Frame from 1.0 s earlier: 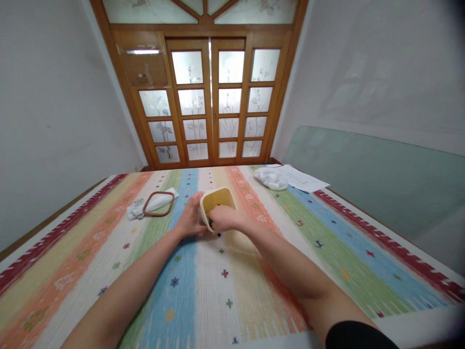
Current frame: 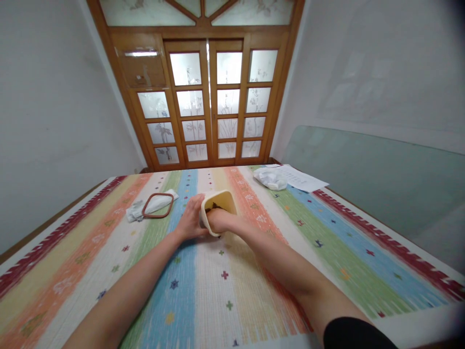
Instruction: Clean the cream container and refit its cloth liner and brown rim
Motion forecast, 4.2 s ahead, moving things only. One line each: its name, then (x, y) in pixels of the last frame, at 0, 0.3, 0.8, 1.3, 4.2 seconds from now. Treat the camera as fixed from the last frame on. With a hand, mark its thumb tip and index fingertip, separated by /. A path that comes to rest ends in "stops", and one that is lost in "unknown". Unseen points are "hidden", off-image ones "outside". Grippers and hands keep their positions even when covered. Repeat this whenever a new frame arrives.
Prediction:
gray cleaning rag: (209, 223) (208, 222) (214, 206) (211, 220) (212, 190)

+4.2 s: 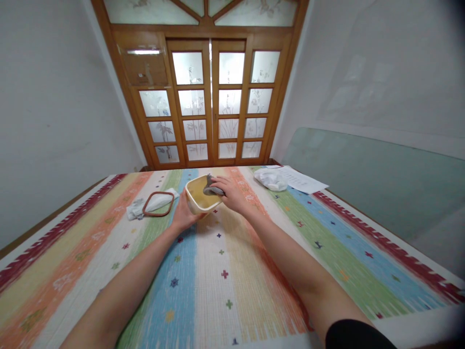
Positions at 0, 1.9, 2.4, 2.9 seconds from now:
gray cleaning rag: (213, 189) hidden (218, 230) hidden

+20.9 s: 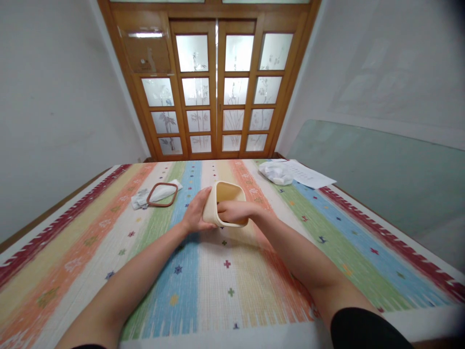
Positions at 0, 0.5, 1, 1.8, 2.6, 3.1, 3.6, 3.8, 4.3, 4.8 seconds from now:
cream plastic container: (224, 205) (217, 199) (227, 206) (215, 194) (217, 196) (221, 204) (215, 197) (214, 192) (211, 189) hidden
gray cleaning rag: hidden (216, 197) (217, 202) (211, 195) (214, 190) (216, 189) (219, 188) (228, 181) (260, 176) (246, 185)
left hand: (217, 228)/(210, 188) (214, 220)/(203, 185) (220, 227)/(211, 191) (215, 213)/(200, 184) (216, 215)/(203, 187) (221, 225)/(215, 197) (215, 213)/(203, 185) (214, 210)/(198, 183) (213, 208)/(193, 181) unknown
right hand: (217, 221)/(217, 224) (219, 208)/(219, 212) (214, 221)/(218, 223) (214, 195)/(205, 196) (213, 188)/(212, 187) (209, 191)/(207, 192) (222, 186)/(221, 182) (236, 175)/(235, 171) (265, 174)/(264, 169) (242, 191)/(246, 191)

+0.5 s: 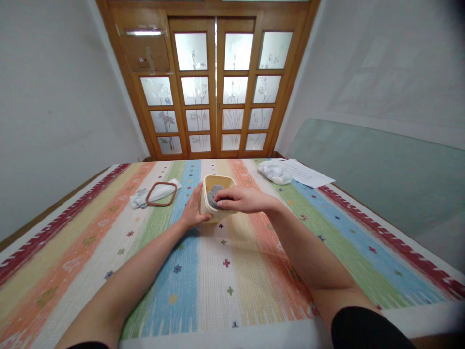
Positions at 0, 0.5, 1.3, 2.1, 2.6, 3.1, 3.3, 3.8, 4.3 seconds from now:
cream plastic container: (217, 198) (226, 205) (214, 193) (216, 195) (220, 203) (215, 196) (213, 191) (210, 188) hidden
gray cleaning rag: (215, 196) (217, 201) (210, 194) (213, 189) (215, 188) (218, 187) (227, 179) (259, 175) (245, 184)
left hand: (213, 219)/(202, 184) (219, 226)/(210, 190) (215, 212)/(199, 183) (215, 214)/(202, 186) (220, 223)/(214, 196) (214, 212)/(202, 184) (213, 209)/(197, 182) (212, 207)/(192, 180) unknown
right hand: (218, 207)/(218, 211) (214, 220)/(218, 222) (213, 194)/(204, 195) (212, 187)/(211, 186) (208, 190)/(207, 191) (221, 185)/(220, 181) (235, 174)/(234, 170) (264, 173)/(264, 167) (242, 190)/(245, 190)

